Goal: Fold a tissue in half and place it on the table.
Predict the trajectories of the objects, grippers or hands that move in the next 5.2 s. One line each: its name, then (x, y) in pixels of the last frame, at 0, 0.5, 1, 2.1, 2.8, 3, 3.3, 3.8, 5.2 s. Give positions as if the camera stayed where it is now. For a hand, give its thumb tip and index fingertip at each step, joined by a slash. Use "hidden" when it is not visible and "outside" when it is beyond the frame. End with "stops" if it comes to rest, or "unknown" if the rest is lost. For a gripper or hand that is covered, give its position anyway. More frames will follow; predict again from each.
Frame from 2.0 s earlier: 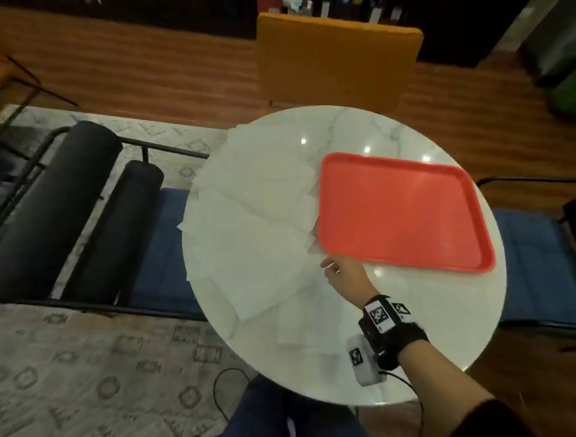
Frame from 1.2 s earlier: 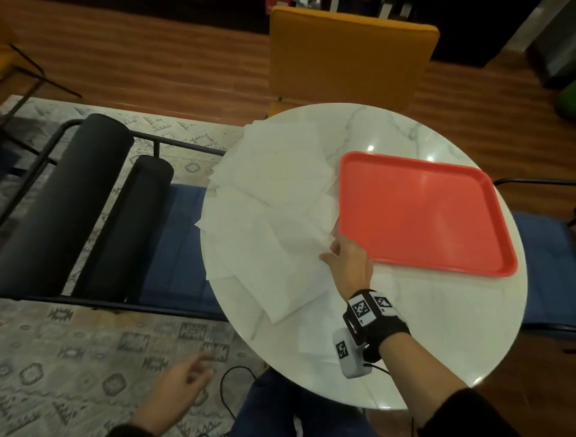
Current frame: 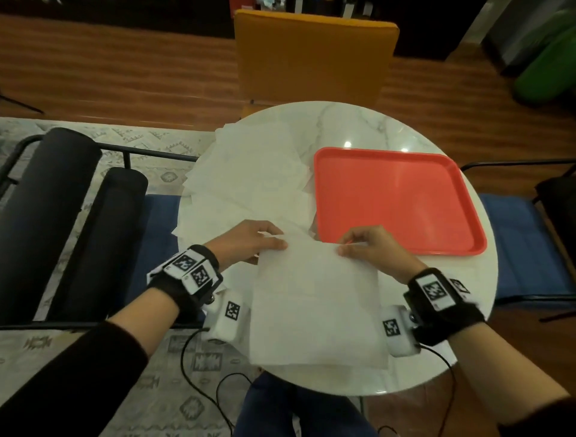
white paper tissue: (315, 302) (309, 289) (306, 283) (327, 285) (412, 282) (432, 281) stops
white paper tissue: hidden (252, 257) (252, 257) (252, 257) (252, 257) (252, 257) (252, 257) (252, 257) (261, 278)
left hand: (289, 245)/(285, 242) (278, 278)/(276, 281) (292, 297)/(285, 266) (314, 281)/(310, 265) unknown
right hand: (338, 251)/(340, 252) (344, 288)/(339, 286) (287, 290)/(285, 262) (339, 272)/(342, 272) unknown

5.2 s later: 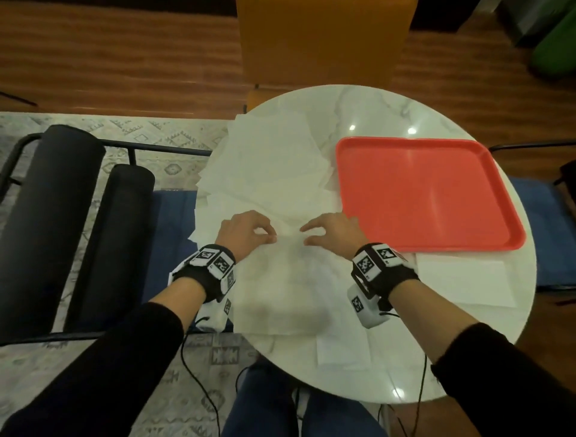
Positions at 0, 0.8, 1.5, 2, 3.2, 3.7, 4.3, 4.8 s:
white paper tissue: (288, 284) (297, 297) (314, 279) (294, 274) (292, 297) (300, 296) (408, 284) (454, 280)
left hand: (278, 239)/(274, 238) (271, 303)/(271, 302) (262, 261)/(259, 252) (258, 241)/(254, 237) (293, 315)/(276, 280) (281, 295)/(278, 277) (402, 255)/(404, 250) (268, 360)/(271, 354)
right hand: (304, 240)/(302, 231) (329, 301)/(327, 303) (380, 268)/(378, 268) (337, 237)/(336, 238) (308, 300)/(310, 271) (324, 299)/(331, 269) (456, 280)/(460, 284) (504, 285)/(499, 284)

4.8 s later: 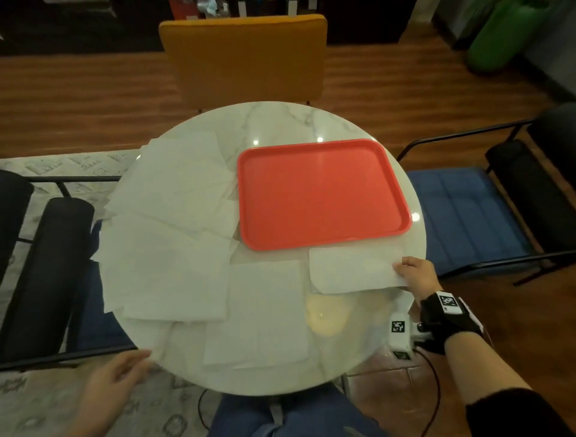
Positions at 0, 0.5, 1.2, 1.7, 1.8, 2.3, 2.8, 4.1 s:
white paper tissue: (176, 275) (176, 275) (176, 275) (162, 272) (154, 265) (183, 280) (170, 291) (178, 298)
left hand: (149, 364)/(154, 358) outside outside/(68, 430) (106, 271)/(106, 262) (89, 266)/(86, 262) (141, 248)/(140, 249) (112, 306)/(124, 299) (153, 286)/(153, 272)
right hand: (393, 267)/(389, 267) (318, 267)/(313, 263) (198, 248)/(201, 248) (147, 257)/(142, 255) (153, 247)/(149, 245) (208, 236)/(211, 236) (195, 304)/(191, 304) (188, 304)/(196, 280)

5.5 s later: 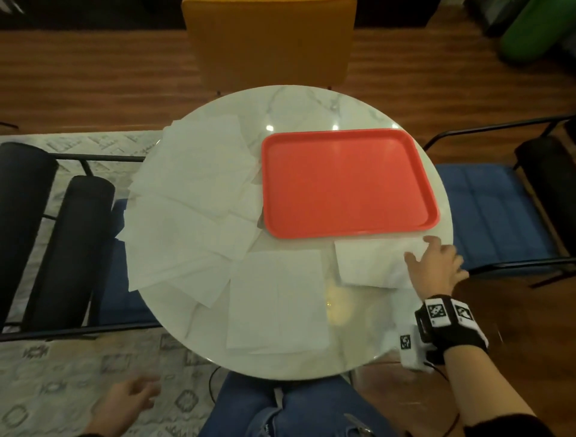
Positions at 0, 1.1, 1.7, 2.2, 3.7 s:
white paper tissue: (277, 300) (230, 266) (184, 282) (178, 280) (189, 286)
left hand: (156, 385)/(160, 382) (247, 250)/(252, 229) (165, 260)/(158, 263) (162, 281)/(157, 283) (206, 286)/(209, 256)
right hand: (408, 255)/(426, 245) (243, 243)/(254, 225) (245, 253)/(245, 251) (253, 273)/(246, 267) (243, 272)/(246, 268)

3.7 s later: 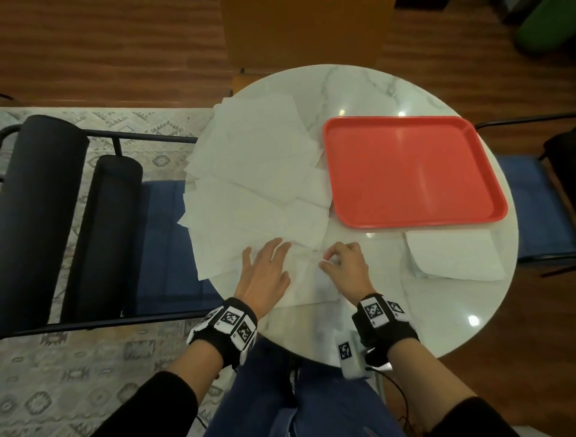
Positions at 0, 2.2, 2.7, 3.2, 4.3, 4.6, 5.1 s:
white paper tissue: (301, 279) (455, 251) stops
white paper tissue: (256, 216) (256, 216) (290, 210) (307, 228) (288, 294) (285, 288) (283, 288)

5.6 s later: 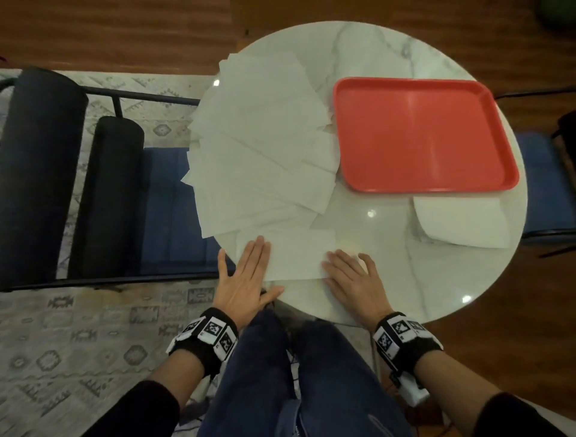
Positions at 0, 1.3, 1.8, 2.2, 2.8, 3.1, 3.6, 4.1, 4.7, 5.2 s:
white paper tissue: (288, 254) (457, 220) (467, 218) stops
white paper tissue: (268, 126) (268, 126) (268, 126) (268, 126) (270, 119) (271, 113) (311, 122) (306, 224) (301, 215) (290, 206)
left hand: (281, 283)/(263, 249) (257, 313)/(261, 308) unknown
right hand: (329, 277)/(326, 267) (498, 243)/(498, 238) unknown

